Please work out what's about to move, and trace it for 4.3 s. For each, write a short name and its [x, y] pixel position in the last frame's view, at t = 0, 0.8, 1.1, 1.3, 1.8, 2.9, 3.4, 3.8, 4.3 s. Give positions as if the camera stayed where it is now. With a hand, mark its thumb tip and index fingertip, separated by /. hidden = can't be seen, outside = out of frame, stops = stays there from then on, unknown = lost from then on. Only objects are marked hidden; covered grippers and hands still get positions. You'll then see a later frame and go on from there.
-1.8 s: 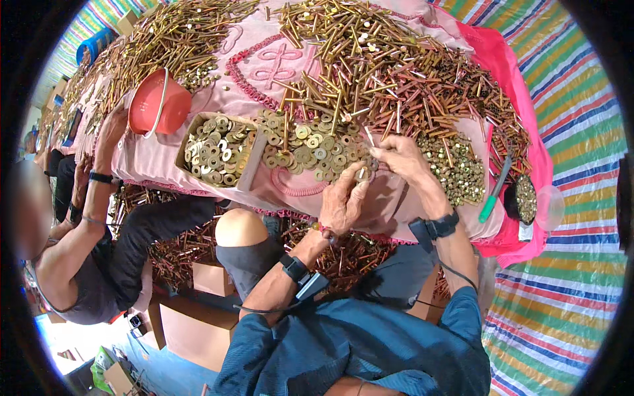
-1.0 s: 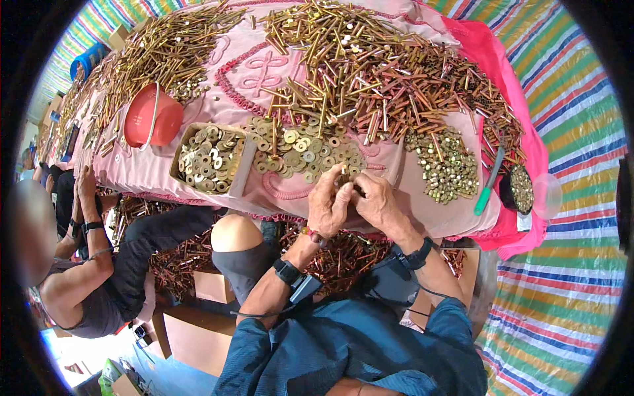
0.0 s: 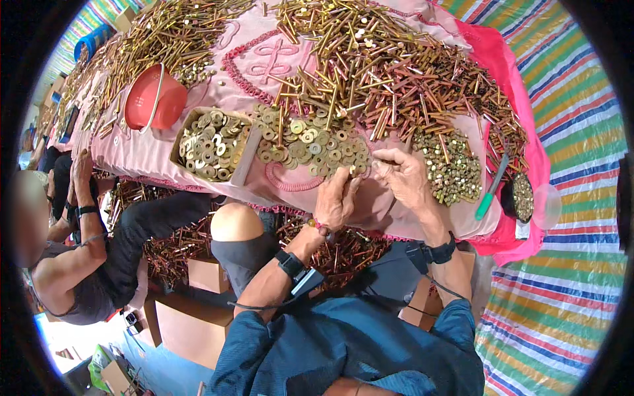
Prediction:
small brass cone nut: [375, 162] [355, 173] [361, 170] [358, 171] [356, 175] [359, 173] [364, 175] [367, 177] hidden
left hand: [355, 178]/[354, 173] [355, 186]/[353, 177] [356, 180]/[353, 178] [358, 181]/[353, 180] [357, 184]/[357, 175] [361, 188]/[366, 173] [347, 189]/[356, 177] [347, 190]/[358, 181] [363, 197]/[362, 188]
right hand: [376, 164]/[373, 157] [359, 176]/[355, 166] [370, 170]/[365, 156] [366, 174]/[356, 159] [365, 176]/[357, 167] [367, 177]/[366, 168] [357, 178]/[356, 163] [350, 185]/[361, 173] [364, 143]/[369, 140]

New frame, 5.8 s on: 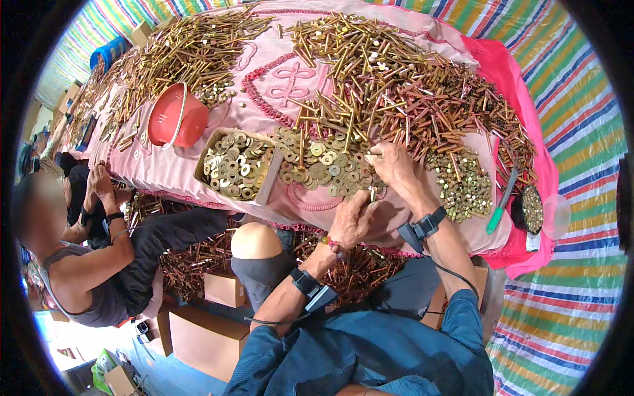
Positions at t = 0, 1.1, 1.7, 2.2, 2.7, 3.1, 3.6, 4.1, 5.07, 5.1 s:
flat brass washer: [371, 156] [374, 189] [369, 198] hidden hidden hidden hidden hidden hidden hidden
copper-colored metal sleeve: hidden hidden [397, 147] [401, 166] [377, 192] hidden hidden hidden hidden hidden
left hand: [374, 204]/[371, 204] [371, 204]/[369, 201] [374, 202]/[372, 179] [376, 199]/[375, 191] stops
right hand: [368, 156]/[374, 157] [378, 181]/[372, 181] [403, 162]/[393, 152] [407, 162]/[405, 158] [379, 197]/[378, 180] [430, 169]/[431, 167] [425, 170]/[427, 161] [393, 188]/[386, 177] [385, 198]/[381, 188] [386, 199]/[381, 188]

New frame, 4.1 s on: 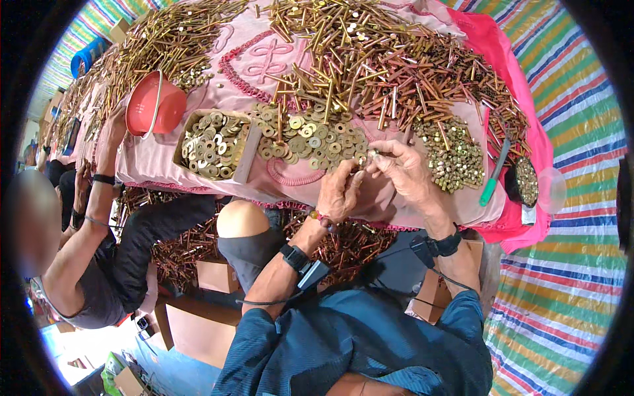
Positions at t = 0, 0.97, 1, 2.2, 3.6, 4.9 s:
small brass cone nut: [371, 153] [366, 163] [367, 163] [368, 170] hidden hidden
brass-colored bolt: hidden hidden hidden hidden [342, 105] [358, 169]
left hand: [362, 174]/[359, 165] [358, 179]/[361, 164] [358, 179]/[361, 165] [350, 189]/[360, 165] [361, 187]/[364, 191] [363, 173]/[358, 170]
right hand: [377, 158]/[369, 147] [370, 168]/[364, 158] [370, 169]/[364, 158] [360, 176]/[364, 163] [345, 107]/[356, 116] [349, 132]/[354, 126]

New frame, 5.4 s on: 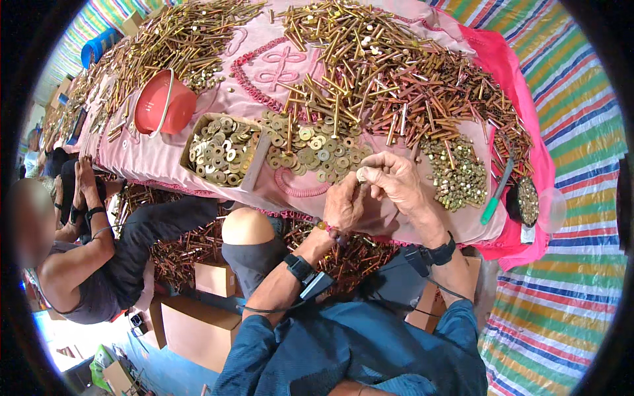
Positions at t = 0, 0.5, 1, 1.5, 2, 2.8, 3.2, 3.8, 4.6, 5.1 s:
copper-colored metal sleeve: [392, 129] [389, 125] [394, 134] [368, 162] hidden hidden hidden hidden hidden hidden
small brass cone nut: hidden hidden hidden hidden hidden [379, 161] [365, 172] [365, 177] stops
left hand: [365, 185]/[359, 185] [362, 182]/[362, 168] [361, 183]/[364, 164] [358, 188]/[362, 165] [358, 180]/[358, 167] [362, 181]/[363, 175] [361, 184]/[362, 176] [360, 189]/[364, 171] [357, 197]/[359, 191] [350, 195]/[359, 189]
right hand: [364, 169]/[362, 166] [387, 137]/[393, 143] [384, 148]/[387, 150] [364, 175]/[378, 139] [368, 191]/[370, 159] [384, 161]/[378, 151] [367, 174]/[364, 161] [369, 179]/[365, 167] [361, 180]/[368, 174] [364, 181]/[363, 172]

